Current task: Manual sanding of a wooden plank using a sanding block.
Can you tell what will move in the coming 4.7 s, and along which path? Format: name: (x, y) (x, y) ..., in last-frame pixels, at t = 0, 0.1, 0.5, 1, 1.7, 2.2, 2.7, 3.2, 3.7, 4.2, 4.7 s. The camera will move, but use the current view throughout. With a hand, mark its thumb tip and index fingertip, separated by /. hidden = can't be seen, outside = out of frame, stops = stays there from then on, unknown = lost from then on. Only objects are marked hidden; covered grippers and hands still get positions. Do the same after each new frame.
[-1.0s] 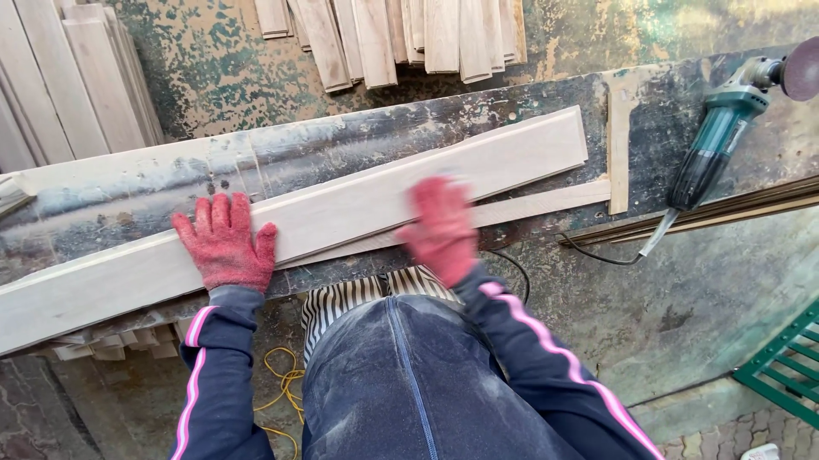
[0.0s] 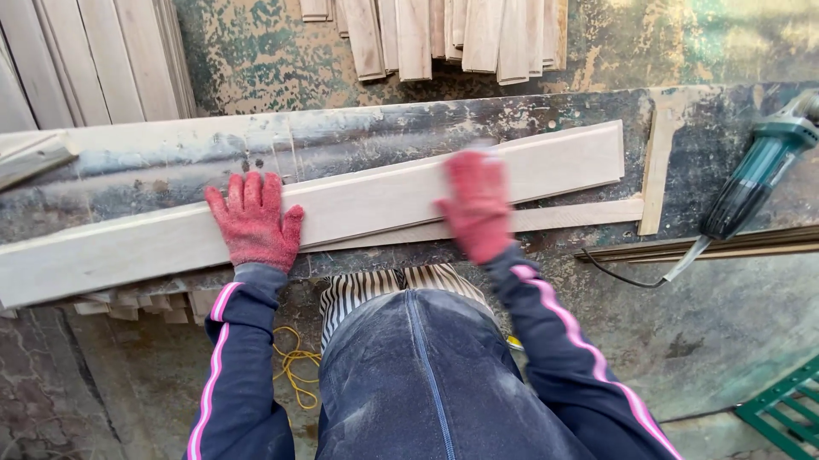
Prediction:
long pale wooden plank: (311, 212) (313, 212) (313, 208) (318, 206) (320, 204) (363, 200) (339, 214) (62, 208) (120, 15) (26, 184) outside
small grey sanding pad: (475, 161) (533, 164) (406, 175) (479, 194) (550, 183) (592, 162) (467, 191) (521, 160) (261, 137) (298, 118) (325, 193)
left hand: (305, 204)/(275, 172) (306, 204)/(276, 172) (306, 205)/(275, 171) (304, 205)/(275, 169) (301, 204)/(271, 168) (205, 215)/(135, 210) (28, 252)/(26, 264) outside unknown
right hand: (431, 199)/(445, 157) (476, 186)/(504, 147) (386, 228)/(386, 183) (446, 228)/(461, 188) (487, 212)/(508, 176) (578, 172)/(592, 153) (435, 197)/(454, 173) (492, 166)/(510, 134) (207, 225)/(243, 98) (226, 165)/(275, 72) (244, 214)/(305, 135)

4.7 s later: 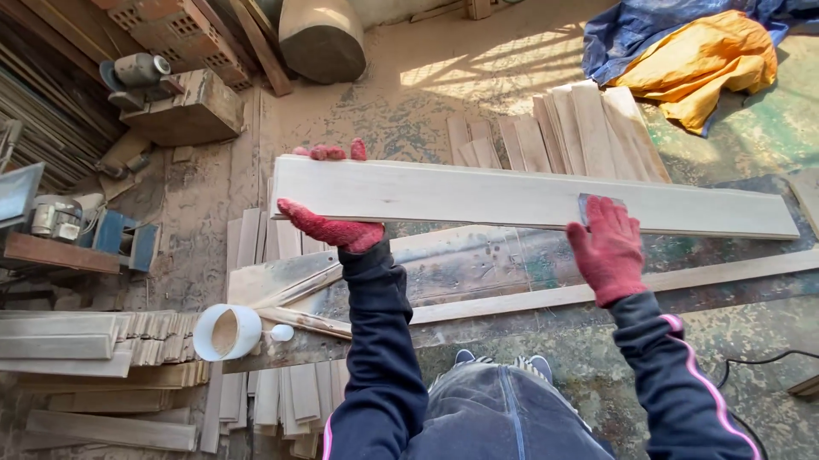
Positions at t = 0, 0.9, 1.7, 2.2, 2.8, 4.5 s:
long pale wooden plank: (525, 199) (484, 206) (492, 228) (509, 224) (513, 228) (499, 215)
small grey sanding pad: (599, 210) (381, 208) (393, 200) (372, 226) (527, 228) (615, 209)
left hand: (274, 203)/(298, 150) (243, 202)/(260, 164) (242, 240)/(262, 187) (249, 249)/(277, 191) (287, 275)/(307, 195) (477, 243)/(482, 212)
right hand: (557, 226)/(579, 193) (366, 265)/(375, 205) (374, 236)/(375, 196) (364, 279)/(370, 225) (512, 268)/(509, 226) (597, 237)/(606, 201)

